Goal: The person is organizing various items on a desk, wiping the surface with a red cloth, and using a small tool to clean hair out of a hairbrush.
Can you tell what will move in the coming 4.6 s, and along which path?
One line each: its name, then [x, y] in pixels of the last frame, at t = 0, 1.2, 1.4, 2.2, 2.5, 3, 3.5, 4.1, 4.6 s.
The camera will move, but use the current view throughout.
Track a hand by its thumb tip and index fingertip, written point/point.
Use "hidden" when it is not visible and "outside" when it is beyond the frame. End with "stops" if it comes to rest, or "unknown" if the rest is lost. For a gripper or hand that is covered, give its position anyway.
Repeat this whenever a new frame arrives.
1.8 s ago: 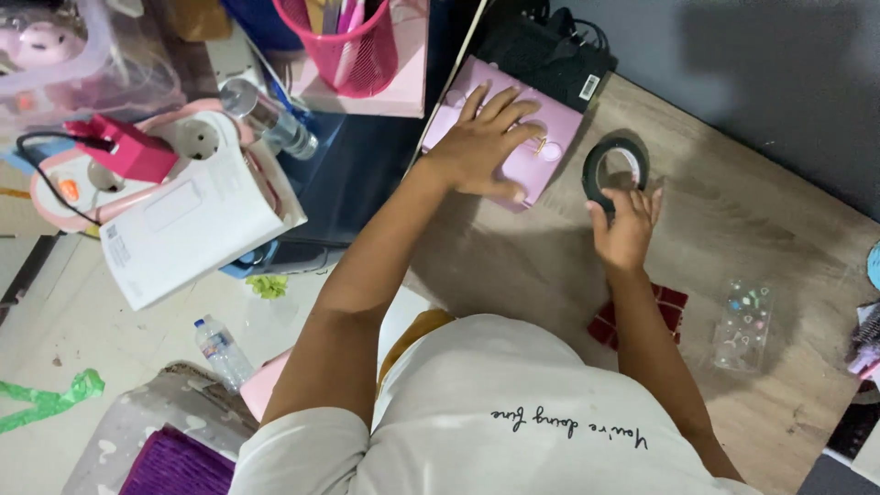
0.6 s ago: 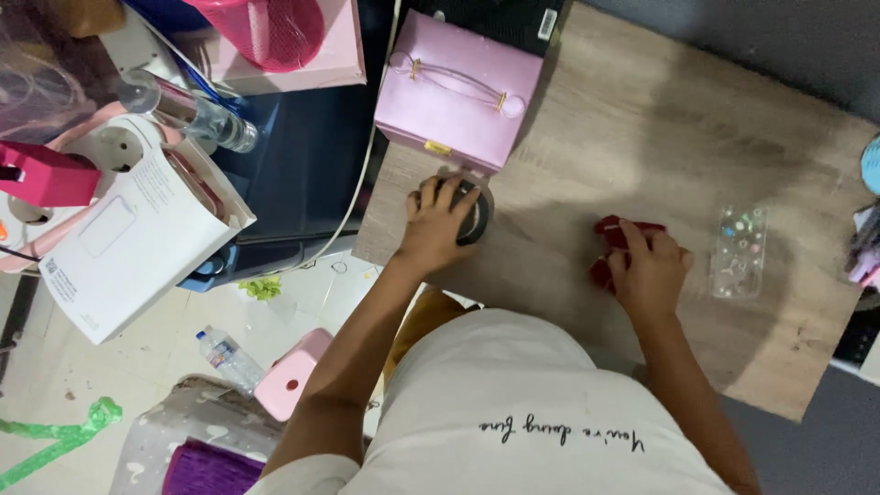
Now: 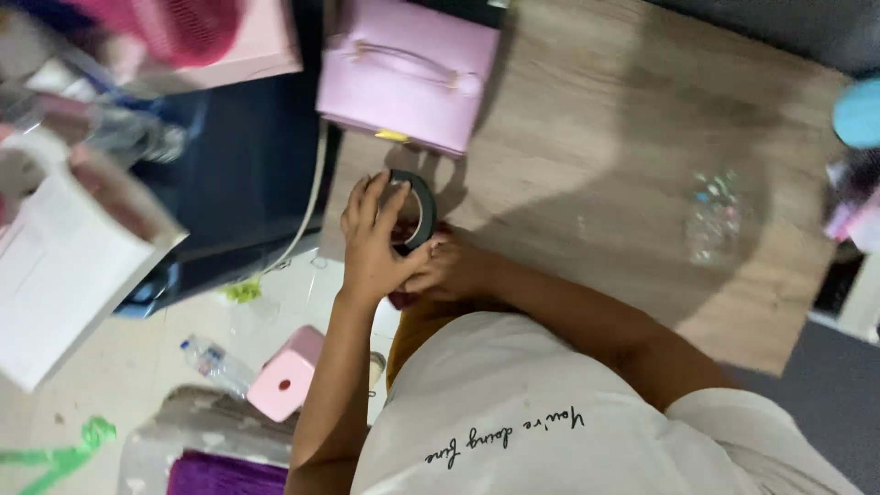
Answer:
black tape roll: [404, 213] [576, 191] [553, 185] [529, 191] stops
red checked cloth: [424, 261] [803, 314] [633, 249] [616, 250] stops
round purple hairbrush with black bristles: hidden outside outside [849, 195] [776, 195] [567, 219] [494, 246] [334, 280] [335, 238]
folded white paper: hidden outside outside [845, 198] [742, 192] [603, 209] [518, 228] [343, 346] [343, 346]
slim pink pen: hidden outside outside hidden hidden [699, 214] [577, 224] [408, 231] [358, 201]
left hand: [437, 240]/[408, 185] [589, 228]/[585, 173] [571, 218]/[563, 164] [547, 222]/[544, 168] [645, 236]/[620, 173] [574, 201]/[547, 174] [514, 241]/[453, 193] [286, 277]/[309, 235] [324, 246]/[313, 214]
right hand: [441, 286]/[418, 268] [771, 355]/[783, 328] [662, 281]/[657, 262] [828, 212]/[869, 175] [736, 232]/[803, 174] [694, 182]/[724, 155] [550, 226]/[565, 165] [413, 244]/[400, 237] [396, 225]/[373, 178]

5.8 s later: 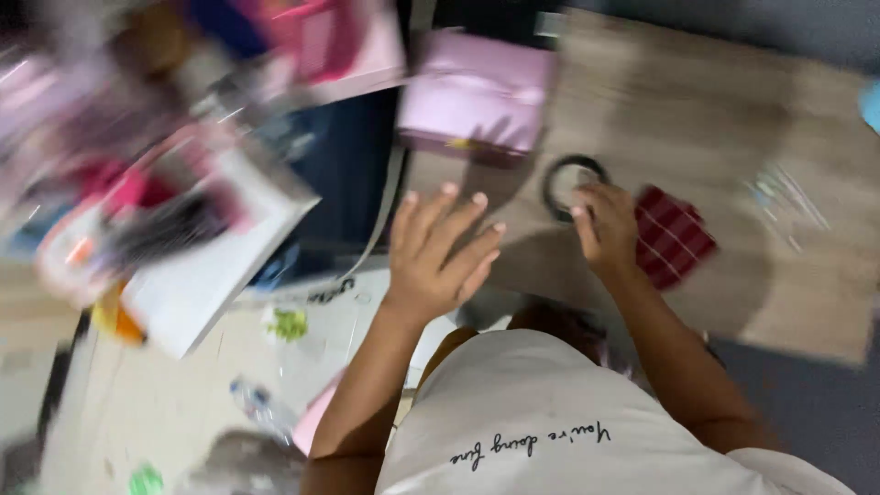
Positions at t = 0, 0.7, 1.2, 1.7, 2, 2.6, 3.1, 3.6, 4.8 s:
red checked cloth: [670, 237] [653, 203] [812, 122] [843, 353] [859, 249] [756, 229] [756, 229] [756, 229] outside
clear decorated phone case: [787, 205] [771, 215] [709, 108] [688, 231] [663, 244] [652, 256] [652, 256] hidden [632, 245]
blue vase with artificial flowers: [870, 106] [870, 106] [870, 106] [870, 106] [870, 106] [878, 86] [571, 3] outside [488, 7]
left hand: [501, 253]/[502, 227] [752, 242]/[783, 219] [725, 145]/[722, 77] [694, 247]/[712, 202] [664, 264]/[708, 231] [588, 176]/[582, 153] [504, 65]/[489, 63] [451, 29]/[439, 10] [639, 286]/[681, 248]
right hand: [575, 207]/[576, 189] [637, 238]/[647, 211] [755, 147]/[789, 110] [813, 360]/[842, 353] [872, 275]/[860, 247] [872, 65]/outside [554, 5]/outside [452, 20]/outside [825, 119]/[859, 89]

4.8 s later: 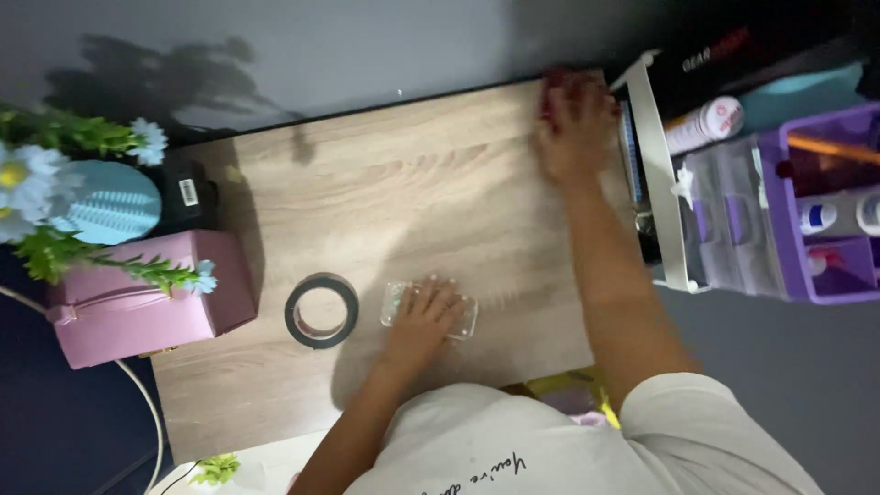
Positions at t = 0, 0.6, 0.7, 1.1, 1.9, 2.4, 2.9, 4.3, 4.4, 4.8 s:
red checked cloth: [571, 99] [697, 360] [699, 312] [438, 139] [659, 279] [410, 268] [358, 293] stops
clear decorated phone case: [429, 309] [440, 286] [444, 298] [320, 333] [394, 264] [350, 232] stops
pink mesh pen holder with paddle brush and pens: outside outside outside outside outside outside outside [413, 334] [451, 322] [476, 313]
black and yellow screwdriver: hidden hidden hidden hidden hidden hidden hidden [486, 321] [542, 317] [569, 291]
clear and yellow utility knife: outside outside outside outside outside hidden hidden [402, 377] [445, 361] [474, 342]
left hand: [450, 347]/[465, 300] [455, 318]/[469, 275] [449, 324]/[441, 269] [348, 368]/[271, 317] [405, 302]/[427, 262] [338, 306]/[318, 265] [166, 417]/[86, 426] [408, 398]/[331, 306] [444, 384]/[379, 290] [471, 369]/[424, 275]
right hand: [531, 127]/[543, 93] [674, 369]/[691, 342] [662, 338]/[682, 312] [401, 183]/[403, 146] [652, 314]/[653, 287] [424, 309]/[396, 316] [164, 393]/[133, 385] [400, 401]/[390, 319] [443, 377]/[436, 308] [502, 339]/[462, 279]

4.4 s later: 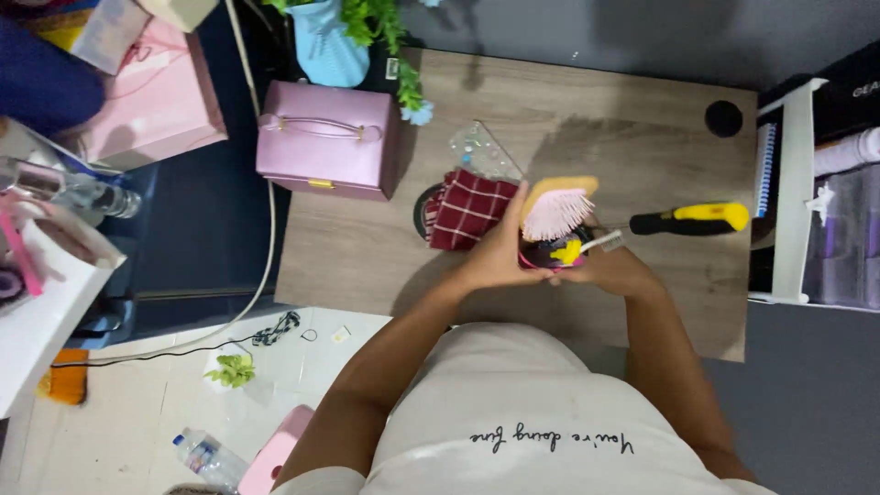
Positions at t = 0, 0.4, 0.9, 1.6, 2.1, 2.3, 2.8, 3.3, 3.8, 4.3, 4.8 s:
pink mesh pen holder with paddle brush and pens: [554, 247] [571, 255] [566, 254] [565, 253] [555, 255] [555, 254] [563, 255] [566, 183] [469, 75] [601, 115] [696, 99]
black and yellow screwdriver: [683, 220] [695, 225] [728, 215] [634, 134] [686, 191] [695, 208] [701, 228] [727, 177] outside [746, 15] outside
clear and yellow utility knife: [567, 252] [576, 258] [580, 264] [568, 269] [550, 271] [552, 271] [554, 264] [562, 197] [468, 83] [596, 117] [701, 94]
left hand: [548, 281]/[521, 182] [567, 287]/[553, 191] [572, 282]/[551, 195] [565, 242]/[564, 214] [552, 255]/[550, 210] [552, 264]/[537, 205] [563, 276]/[557, 238] [562, 203]/[570, 167] [476, 82]/[462, 49] [602, 118]/[603, 83] [721, 96]/[714, 69]
right hand: [543, 282]/[554, 223] [597, 276]/[577, 213] [648, 230]/[608, 183] [628, 164]/[594, 157] [568, 288]/[555, 232] [564, 290]/[551, 246] [586, 287]/[575, 217] [547, 209]/[556, 193] [461, 104]/[459, 68] [591, 135]/[592, 104] [697, 110]/[710, 87]

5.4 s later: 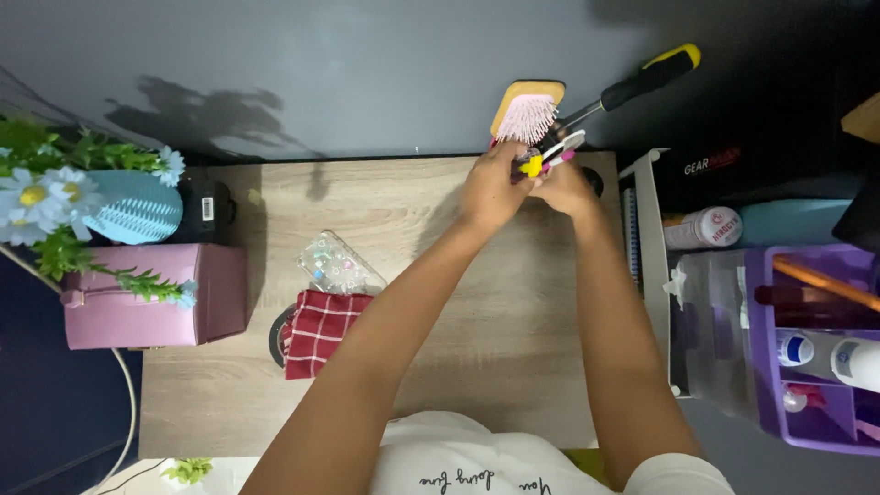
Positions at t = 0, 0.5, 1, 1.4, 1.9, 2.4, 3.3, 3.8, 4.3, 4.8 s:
clear and yellow utility knife: [531, 166] [449, 168] [357, 293] [191, 403] [45, 488] [27, 457] outside outside outside outside
left hand: [535, 180]/[526, 149] [445, 182]/[413, 145] [343, 333]/[327, 300] [128, 413]/[159, 376] outside/[20, 475] outside outside outside outside outside
right hand: [514, 181]/[517, 156] [515, 225]/[508, 226] [377, 311]/[366, 284] [243, 411]/[234, 396] [88, 474]/[119, 471] [42, 483]/[49, 450] outside outside outside outside

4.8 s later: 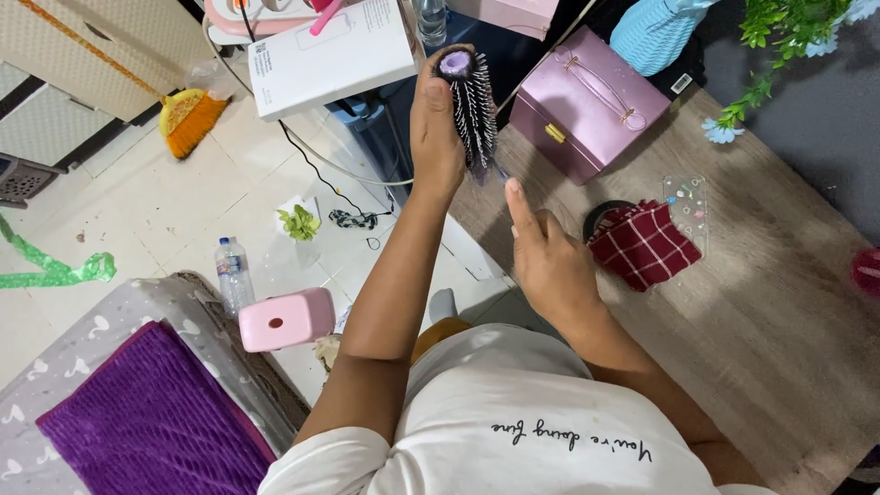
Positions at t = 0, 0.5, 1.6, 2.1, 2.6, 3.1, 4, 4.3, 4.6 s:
round purple hairbrush with black bristles: [469, 110] [402, 65] [490, 118] [470, 112] [448, 90] [495, 113] [511, 119] [505, 120] [483, 85]
clear and yellow utility knife: [503, 177] [522, 224] [519, 144] [503, 164] [499, 201] [537, 157] [537, 157] [526, 174] [514, 208]
left hand: [435, 82]/[469, 52] [345, 57]/[391, 18] [464, 85]/[497, 70] [438, 75]/[493, 70] [415, 56]/[457, 52] [471, 78]/[493, 57] [493, 76]/[520, 68] [486, 76]/[515, 68] [461, 51]/[482, 45]
right hand: [517, 230]/[515, 187] [533, 265]/[532, 214] [528, 198]/[531, 141] [519, 224]/[516, 173] [522, 246]/[513, 190] [538, 197]/[555, 142] [541, 213]/[545, 162] [538, 231]/[537, 184] [535, 253]/[531, 207]

